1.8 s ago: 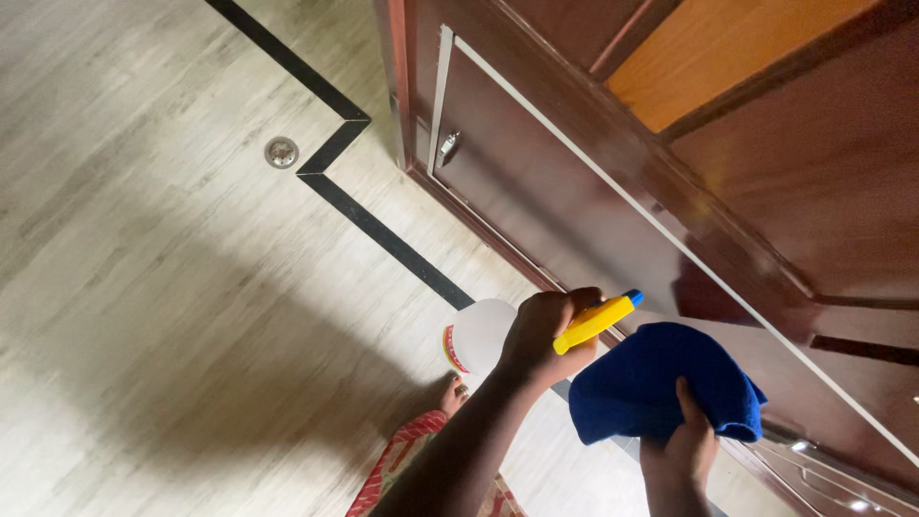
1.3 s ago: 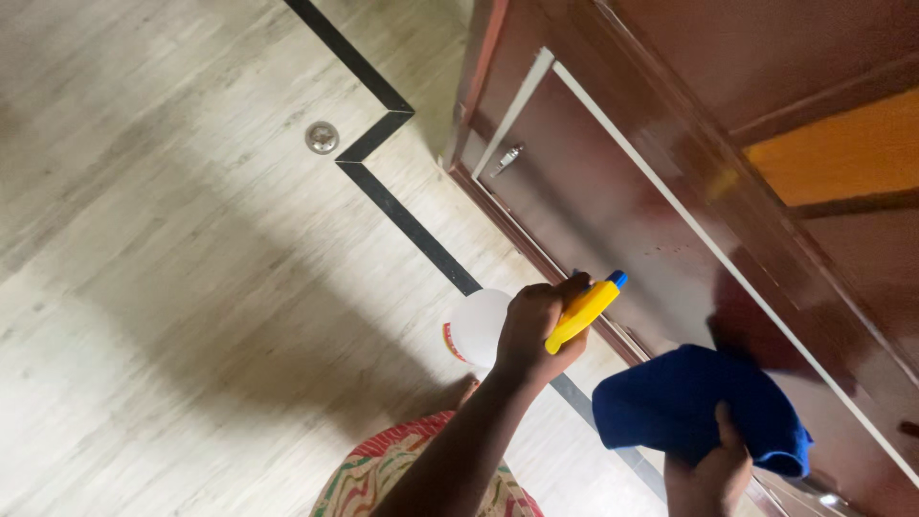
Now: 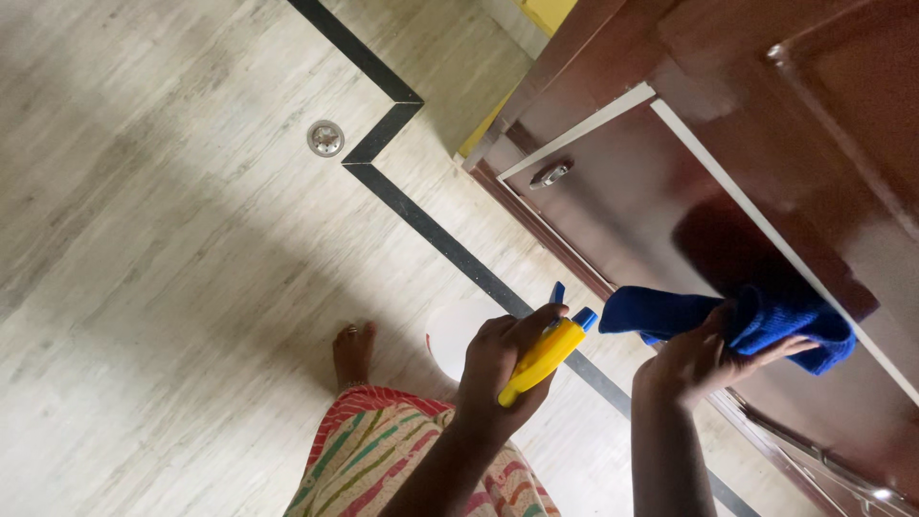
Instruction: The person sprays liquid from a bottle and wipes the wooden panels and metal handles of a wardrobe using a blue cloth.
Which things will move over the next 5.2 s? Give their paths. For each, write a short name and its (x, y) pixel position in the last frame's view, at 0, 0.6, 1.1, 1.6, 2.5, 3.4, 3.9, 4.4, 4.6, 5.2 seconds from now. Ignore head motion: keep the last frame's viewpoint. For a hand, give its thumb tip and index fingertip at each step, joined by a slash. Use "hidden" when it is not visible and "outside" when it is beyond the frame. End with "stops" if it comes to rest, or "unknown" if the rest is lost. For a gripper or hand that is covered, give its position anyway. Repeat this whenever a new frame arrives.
white spray bottle with yellow trigger head: (505, 348) (472, 351) (463, 356) (464, 357) (477, 363) (468, 352) (474, 351) (463, 344) stops
blue cloth: (735, 325) (680, 232) (593, 131) (650, 185) (776, 361) (642, 237) (551, 145) (617, 202) (665, 246) (760, 348)
left hand: (555, 351)/(561, 302) (513, 360)/(516, 307) (502, 353)/(501, 307) (507, 354)/(501, 309) (514, 370)/(515, 318) (503, 352)/(505, 307) (506, 351)/(508, 305) (493, 337)/(493, 301) (494, 339)/(495, 302) (495, 342)/(500, 307)
right hand: (734, 311)/(819, 335) (636, 231)/(700, 195) (579, 167)/(575, 95) (634, 213)/(626, 149) (744, 373)/(734, 324) (632, 261)/(611, 216) (540, 160)/(516, 112) (602, 222)/(581, 179) (643, 264)/(627, 224) (755, 378)/(741, 334)

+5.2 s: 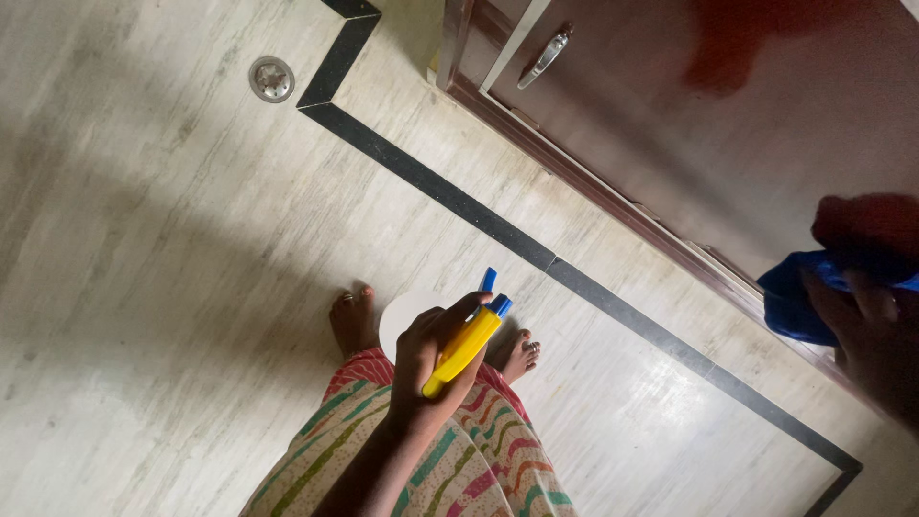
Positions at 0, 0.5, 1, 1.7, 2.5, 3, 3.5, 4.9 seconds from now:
white spray bottle with yellow trigger head: (442, 339) (438, 335) (429, 318) (418, 251) (447, 202) (454, 210) (445, 151) (440, 147)
blue cloth: (833, 294) (798, 276) (711, 190) (612, 154) (569, 131) (558, 129) (561, 146) (604, 179)
left hand: (480, 333)/(481, 290) (477, 335)/(478, 289) (467, 337)/(478, 285) (456, 260)/(462, 208) (482, 206)/(490, 170) (500, 189)/(502, 175) (491, 133)/(494, 113) (486, 121)/(488, 110)
right hand: (822, 330)/(808, 278) (790, 294)/(784, 255) (702, 204)/(693, 164) (600, 178)/(579, 131) (561, 143)/(554, 110) (549, 131)/(538, 94) (548, 147)/(530, 117) (570, 175)/(596, 154)

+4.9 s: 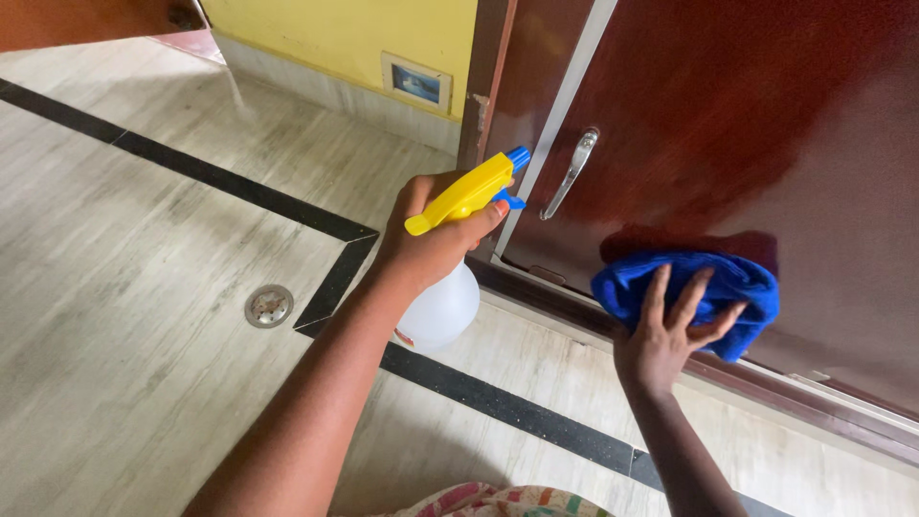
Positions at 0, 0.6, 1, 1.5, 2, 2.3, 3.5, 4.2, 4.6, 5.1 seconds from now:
white spray bottle with yellow trigger head: (448, 261) (443, 266) (444, 269) (453, 284) (465, 289) (471, 288) (460, 289) (455, 286) (437, 269) (429, 261)
blue cloth: (686, 299) (579, 278) (603, 310) (621, 340) (744, 402) (748, 397) (660, 321) (843, 364) (856, 293) (708, 161)
left hand: (505, 206)/(506, 197) (501, 207)/(503, 188) (504, 211)/(510, 190) (513, 227)/(512, 215) (532, 244)/(534, 226) (533, 246)/(530, 231) (514, 250)/(515, 233) (509, 244)/(505, 238) (495, 231)/(478, 226) (493, 213)/(480, 203)
right hand: (635, 310)/(661, 268) (544, 296)/(520, 248) (562, 326)/(534, 292) (601, 346)/(581, 323) (730, 393)/(719, 371) (755, 396)/(761, 389) (673, 340)/(683, 289) (895, 344)/outside (815, 302)/outside (732, 188)/(751, 92)

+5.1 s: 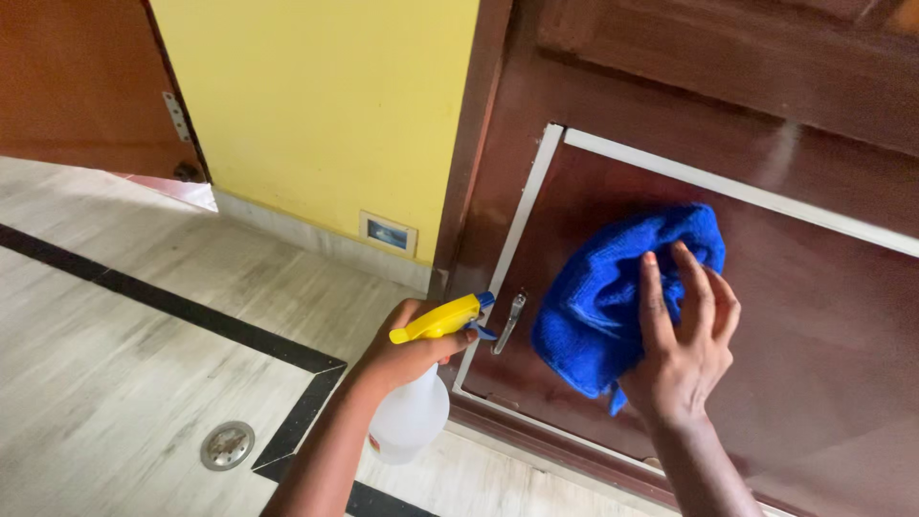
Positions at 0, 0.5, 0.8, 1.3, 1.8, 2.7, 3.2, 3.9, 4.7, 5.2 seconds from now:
white spray bottle with yellow trigger head: (416, 379) (404, 377) (402, 376) (411, 381) (406, 385) (423, 364) (413, 363) (396, 366) (385, 374) (388, 367)
blue cloth: (626, 299) (582, 248) (806, 296) outside outside (754, 277) (686, 243) (601, 194) (555, 277) (517, 346)
left hand: (470, 336)/(460, 328) (464, 329)/(454, 314) (458, 329)/(440, 314) (467, 338)/(461, 321) (469, 340)/(451, 320) (490, 298)/(485, 299) (489, 291)/(481, 299) (469, 287)/(468, 271) (465, 296)/(461, 274) (466, 286)/(453, 263)
right hand: (648, 317)/(643, 255) (598, 261)/(565, 210) (786, 297)/(813, 278) outside outside (735, 269)/(759, 188) (650, 245)/(661, 163) (570, 177)/(561, 112) (505, 276)/(500, 219) (474, 330)/(475, 283)

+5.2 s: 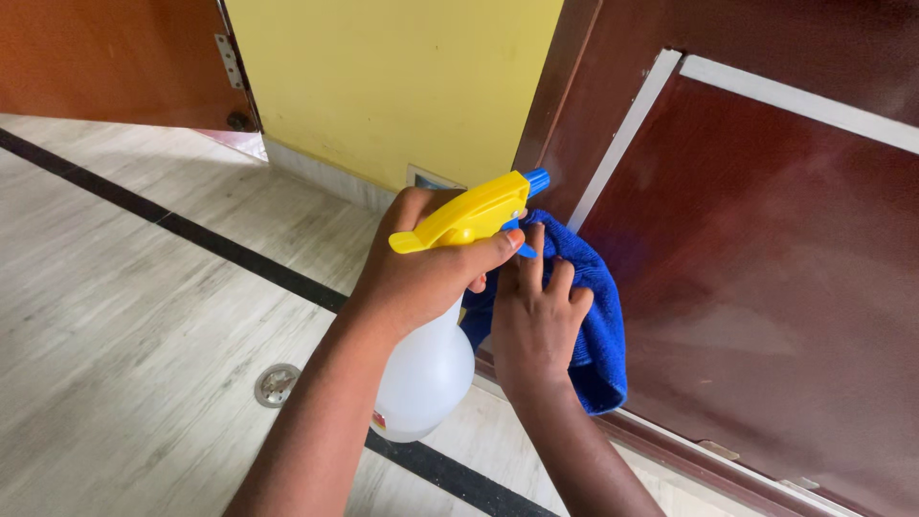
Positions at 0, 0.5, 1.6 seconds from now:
blue cloth: (557, 309) (531, 330) (532, 406)
left hand: (520, 234)/(504, 211) (527, 235)/(517, 207) (532, 255)/(518, 222)
right hand: (513, 291)/(516, 243) (505, 330)/(513, 278) (499, 402)/(484, 365)

